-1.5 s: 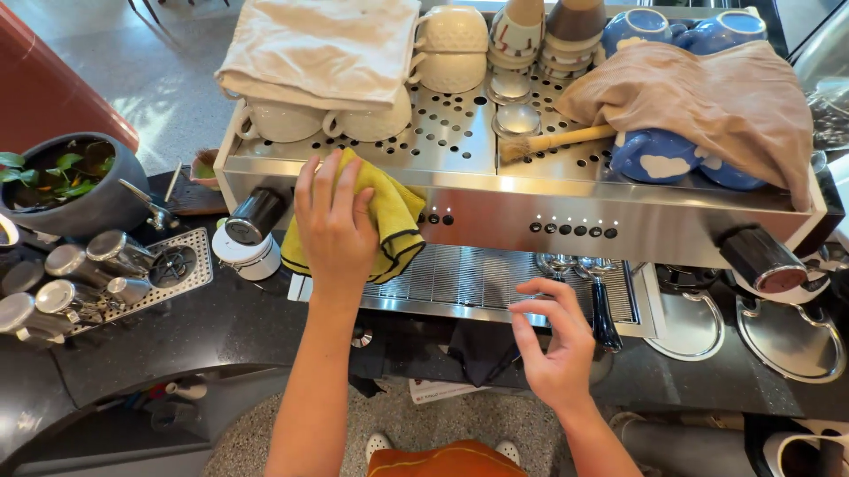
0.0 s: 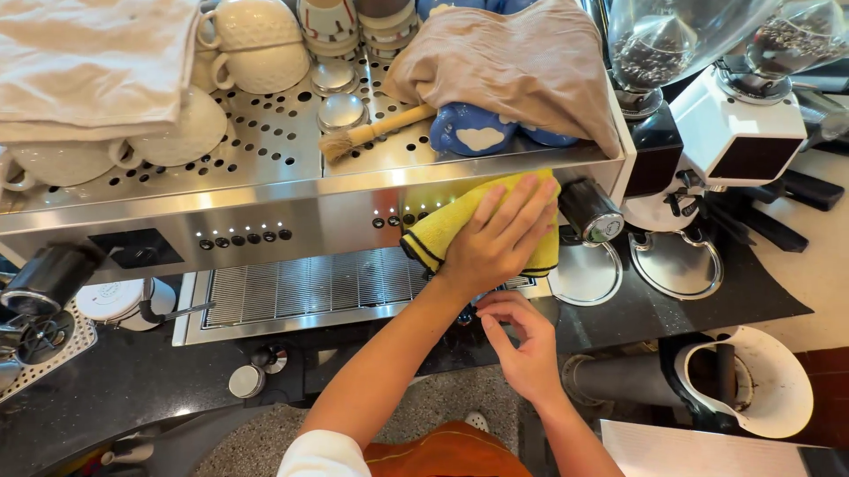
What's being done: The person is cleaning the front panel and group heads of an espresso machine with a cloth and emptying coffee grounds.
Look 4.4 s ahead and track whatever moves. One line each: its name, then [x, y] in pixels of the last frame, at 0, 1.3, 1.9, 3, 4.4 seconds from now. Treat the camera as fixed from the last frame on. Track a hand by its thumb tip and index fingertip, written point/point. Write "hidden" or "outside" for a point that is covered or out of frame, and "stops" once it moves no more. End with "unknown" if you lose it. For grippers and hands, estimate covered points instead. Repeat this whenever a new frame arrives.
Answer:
yellow cloth with black trim: [478, 223] [220, 297] [200, 310] [337, 298] [471, 213]
left hand: [542, 220]/[546, 191] [278, 272]/[272, 263] [215, 289]/[197, 278] [315, 294]/[282, 270] [510, 198]/[499, 158]
right hand: [484, 319]/[479, 315] [428, 330]/[422, 328] [357, 327]/[349, 310] [376, 310]/[394, 265] [486, 307]/[507, 257]

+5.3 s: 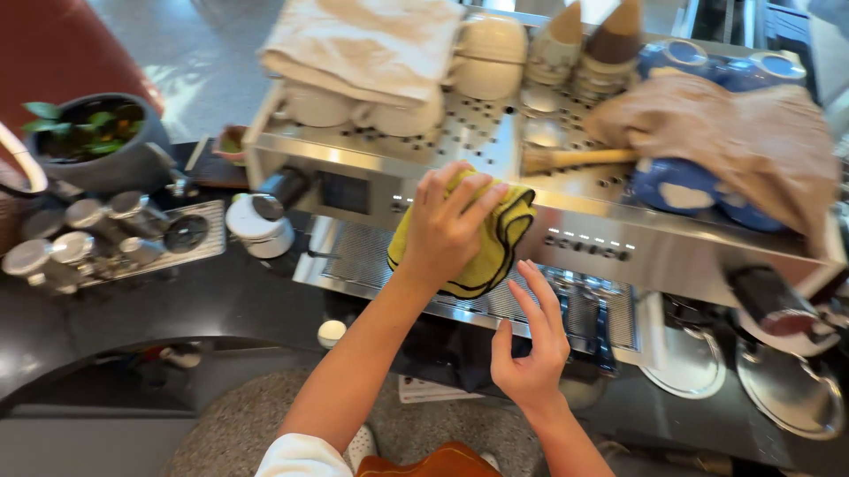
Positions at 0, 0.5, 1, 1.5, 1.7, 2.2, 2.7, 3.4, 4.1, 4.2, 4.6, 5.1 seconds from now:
yellow cloth with black trim: [471, 238] [364, 200] [373, 210] [414, 239] [450, 249] [538, 266] [639, 303] [560, 284] [352, 249] [351, 262] [380, 319] [432, 334]
left hand: [482, 210]/[503, 185] [358, 175]/[362, 148] [391, 233]/[362, 193] [412, 253]/[414, 228] [447, 259]/[455, 238] [536, 283]/[556, 264] [642, 329]/[671, 301] [561, 302]/[579, 274] [356, 270]/[339, 250] [337, 265]/[332, 259] [366, 299]/[373, 283] [450, 330]/[452, 311]
right hand: [510, 319]/[513, 282] [420, 313]/[414, 280] [395, 266]/[389, 239] [442, 265]/[437, 248] [482, 273]/[476, 257] [574, 300]/[565, 283] [677, 341]/[664, 322] [594, 313]/[584, 301] [371, 268]/[367, 253] [371, 276]/[363, 260] [386, 348]/[410, 285] [461, 342]/[479, 301]

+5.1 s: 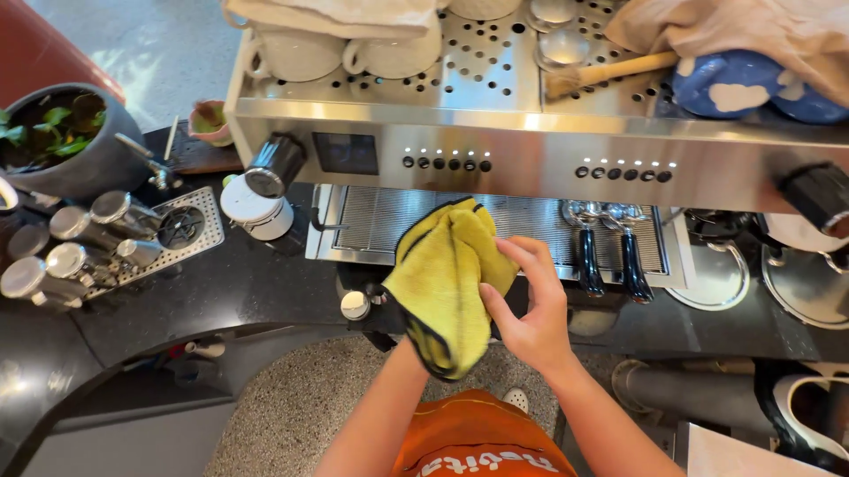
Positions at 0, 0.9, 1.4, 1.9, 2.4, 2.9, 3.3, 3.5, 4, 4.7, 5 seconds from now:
yellow cloth with black trim: [448, 285] [532, 304] [481, 302] [496, 288] [561, 315] [536, 292] [431, 302] [382, 307] [290, 307] [471, 307] [622, 374]
left hand: [463, 279]/[461, 259] [428, 265]/[490, 281] [452, 310]/[450, 284] [456, 290]/[438, 234] [539, 316]/[534, 289] [525, 301]/[496, 303] [421, 309]/[384, 320] [369, 312]/[329, 327] [257, 320]/[234, 300] [456, 310]/[447, 291] [604, 378]/[589, 339]
right hand: [484, 287]/[496, 242] [564, 274]/[561, 260] [495, 285]/[495, 260] [525, 286]/[542, 225] [593, 310]/[602, 294] [530, 296]/[547, 275] [440, 306]/[450, 275] [395, 303]/[403, 276] [326, 307]/[333, 281] [495, 311]/[508, 293] [638, 380]/[648, 362]

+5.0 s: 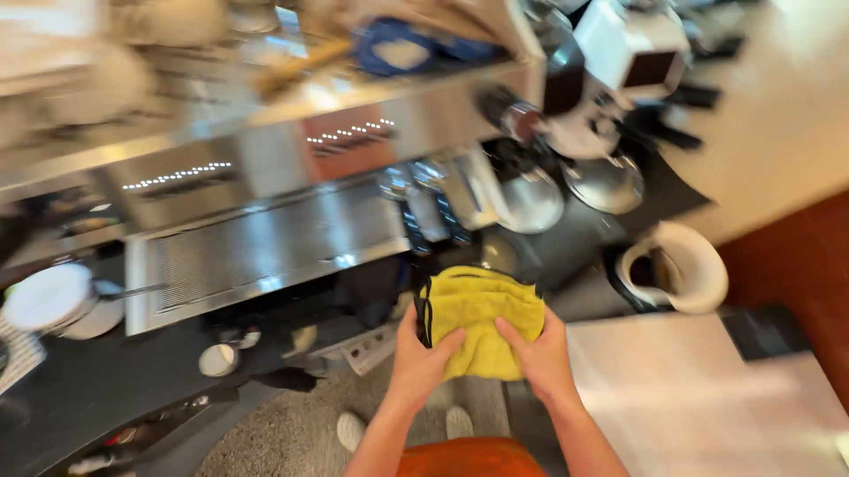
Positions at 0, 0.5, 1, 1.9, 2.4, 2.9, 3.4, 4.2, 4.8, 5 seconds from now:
yellow cloth with black trim: [480, 319] [525, 299] [480, 240] [392, 202] [291, 259] [71, 215] [269, 288] [494, 144] [506, 97] [544, 141]
left hand: [461, 329]/[444, 300] [523, 332]/[526, 303] [434, 315]/[442, 279] [382, 323]/[393, 323] [316, 319]/[324, 316] [225, 328]/[233, 322] [319, 356]/[328, 357] [482, 196]/[497, 121] [523, 124]/[524, 78] [525, 180]/[545, 125]
right hand: [496, 318]/[502, 300] [524, 331]/[525, 306] [474, 253]/[511, 221] [391, 216]/[409, 173] [296, 286]/[282, 236] [107, 247]/[54, 195] [286, 316]/[269, 267] [522, 227]/[540, 177] [529, 139]/[536, 115] [539, 151]/[542, 120]

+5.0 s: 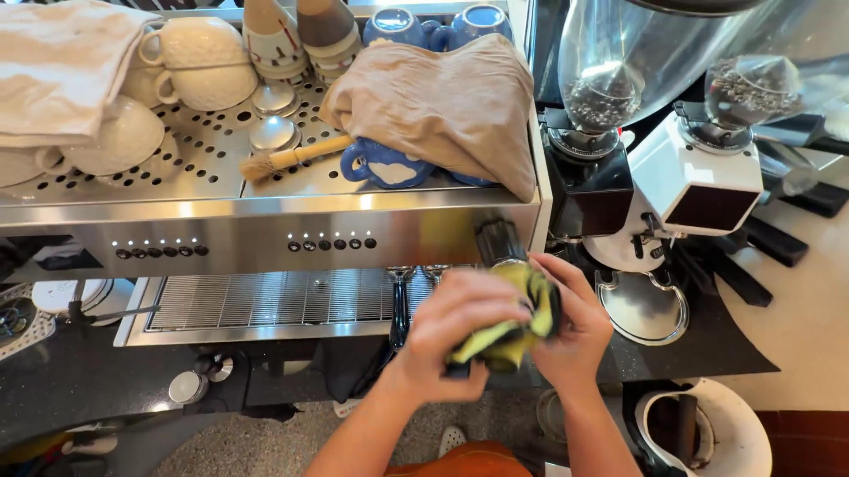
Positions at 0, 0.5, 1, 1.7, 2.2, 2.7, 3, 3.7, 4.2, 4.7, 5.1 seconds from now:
yellow cloth with black trim: [511, 315] [238, 405] outside outside outside outside outside outside [147, 203] [341, 233] [451, 395]
left hand: [483, 347]/[510, 305] [287, 383]/[268, 365] outside outside outside outside outside [35, 209]/[36, 187] [230, 207]/[236, 199] [400, 233]/[414, 222] [444, 365]/[464, 340]
right hand: [526, 295]/[535, 265] [358, 362]/[348, 364] [89, 331]/[71, 314] [45, 268]/[39, 235] [24, 296]/outside [34, 279]/outside [51, 276]/outside [70, 305]/[13, 250] [207, 350]/[173, 326] [395, 419]/[371, 401] [455, 438]/[458, 397]

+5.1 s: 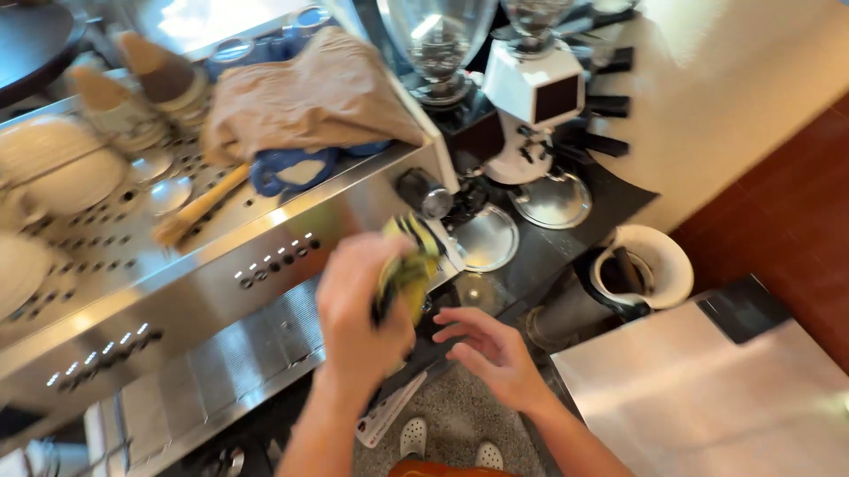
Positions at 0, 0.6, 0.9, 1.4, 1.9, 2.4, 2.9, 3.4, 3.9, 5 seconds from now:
yellow cloth with black trim: [407, 269] [558, 384] [644, 458] [718, 456] [680, 394] [678, 385] stops
knock box with white rim: [637, 270] [637, 270] [637, 270] [637, 270] [637, 270] [637, 270] [637, 270] [654, 266] [652, 266] [660, 271]
left hand: [405, 281]/[404, 244] [535, 369]/[538, 349] [616, 456]/[619, 426] [667, 431]/[663, 394] [601, 372]/[592, 360] [629, 302]/[628, 304] [624, 292]/[614, 289] [625, 283]/[621, 284] [667, 294]/[662, 297] [614, 286]/[604, 280]
right hand: [456, 349]/[442, 320] [570, 406]/[575, 394] outside outside/[730, 467] [699, 427]/[732, 424] [691, 298]/[686, 300] [681, 292]/[681, 282] [694, 294]/[680, 293] [683, 296]/[675, 299] [705, 290]/[694, 291]

